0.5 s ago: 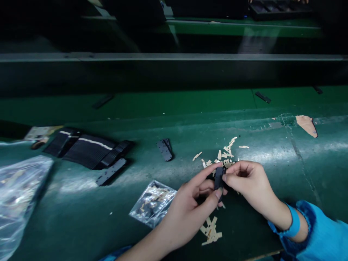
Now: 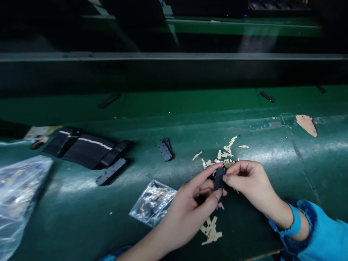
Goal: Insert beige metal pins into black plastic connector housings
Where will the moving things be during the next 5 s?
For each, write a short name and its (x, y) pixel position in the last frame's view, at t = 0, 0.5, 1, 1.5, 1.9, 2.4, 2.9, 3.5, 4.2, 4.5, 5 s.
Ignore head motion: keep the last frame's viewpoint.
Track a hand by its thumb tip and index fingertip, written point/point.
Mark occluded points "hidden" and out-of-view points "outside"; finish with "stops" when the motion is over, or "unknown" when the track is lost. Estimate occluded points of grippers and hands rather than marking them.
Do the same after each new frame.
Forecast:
black plastic connector housing: (219, 179) (219, 178) (220, 177) (220, 179) (218, 183) (215, 185) (218, 185) (216, 189) (217, 193) (217, 197) (217, 197)
left hand: (219, 191)/(223, 165) (218, 191)/(223, 163) (219, 188)/(221, 161) (218, 187)/(221, 160) (222, 189)/(224, 164) (219, 175)/(215, 182) (219, 180)/(220, 187) (220, 181)/(218, 191) (221, 184)/(218, 193) stops
right hand: (223, 180)/(226, 179) (223, 185)/(226, 177) (220, 179)/(228, 172) (215, 185)/(225, 182) (216, 187)/(225, 193) (218, 186)/(217, 185) (223, 179)/(227, 182) (223, 177)/(227, 180) (217, 190)/(226, 191) (217, 190)/(229, 194) (228, 178)/(231, 181)

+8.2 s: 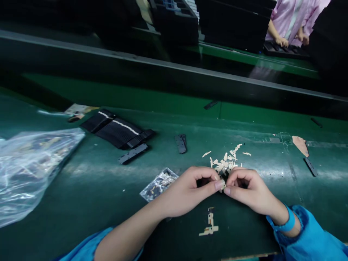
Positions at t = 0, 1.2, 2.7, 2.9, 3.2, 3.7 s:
beige metal pin strip: (223, 186) (230, 175) (223, 177) (224, 173) (226, 176) (228, 175)
right hand: (222, 191)/(227, 194) (227, 181)/(229, 183) (228, 180)/(219, 183) (234, 174)/(229, 179) (230, 172)/(225, 177) (229, 180)/(227, 182)

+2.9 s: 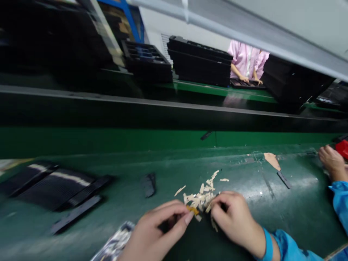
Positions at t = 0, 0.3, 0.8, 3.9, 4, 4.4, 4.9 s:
black plastic connector housing: (148, 186) (148, 186) (148, 186) (133, 180) (151, 182) (194, 199) (200, 203)
beige metal pin strip: (202, 210) (204, 213) (206, 212) (213, 207) (212, 205) (211, 201) (210, 201)
right hand: (214, 207)/(209, 216) (208, 207)/(204, 215) (206, 217)/(204, 220) (211, 206)/(214, 210) (211, 205)/(212, 207) (211, 202)/(214, 203) (213, 202)/(217, 200)

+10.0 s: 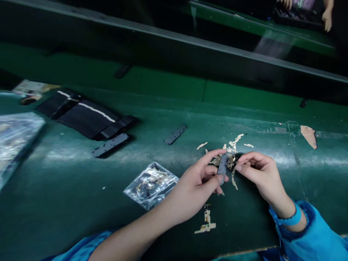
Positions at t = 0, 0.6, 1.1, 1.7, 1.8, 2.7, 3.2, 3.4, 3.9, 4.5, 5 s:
black plastic connector housing: (222, 167) (218, 170) (224, 171) (219, 166) (218, 165) (216, 166) (217, 167) (216, 168) (218, 170) (218, 163) (217, 162)
beige metal pin strip: (232, 162) (232, 166) (234, 170) (234, 168) (234, 168) (231, 169) (234, 168) (234, 168) (231, 168) (233, 169) (233, 163)
left hand: (225, 175)/(226, 154) (227, 178)/(229, 180) (228, 180)/(232, 187) (225, 177)/(233, 180) (225, 175)/(232, 175) (226, 176)/(230, 180) (223, 177)/(230, 181) (225, 179)/(230, 178) (225, 181)/(230, 186) (227, 172)/(231, 171) (221, 168)/(225, 148)
right hand: (235, 167)/(237, 165) (230, 172)/(234, 172) (231, 174)/(233, 175) (235, 176)/(237, 177) (235, 177)/(237, 177) (230, 178)/(234, 179) (234, 177)/(237, 177) (234, 176)/(237, 178) (230, 175)/(233, 176) (230, 179)/(233, 179) (233, 170)/(235, 172)

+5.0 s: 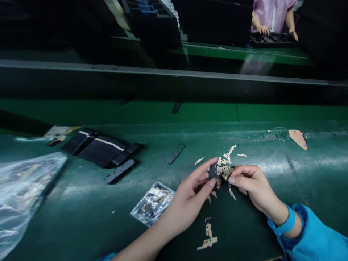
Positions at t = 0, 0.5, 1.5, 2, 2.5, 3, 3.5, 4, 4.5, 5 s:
black plastic connector housing: (213, 175) (217, 181) stops
left hand: (217, 179)/(220, 160) (220, 192)/(220, 165) (220, 193)/(221, 167) stops

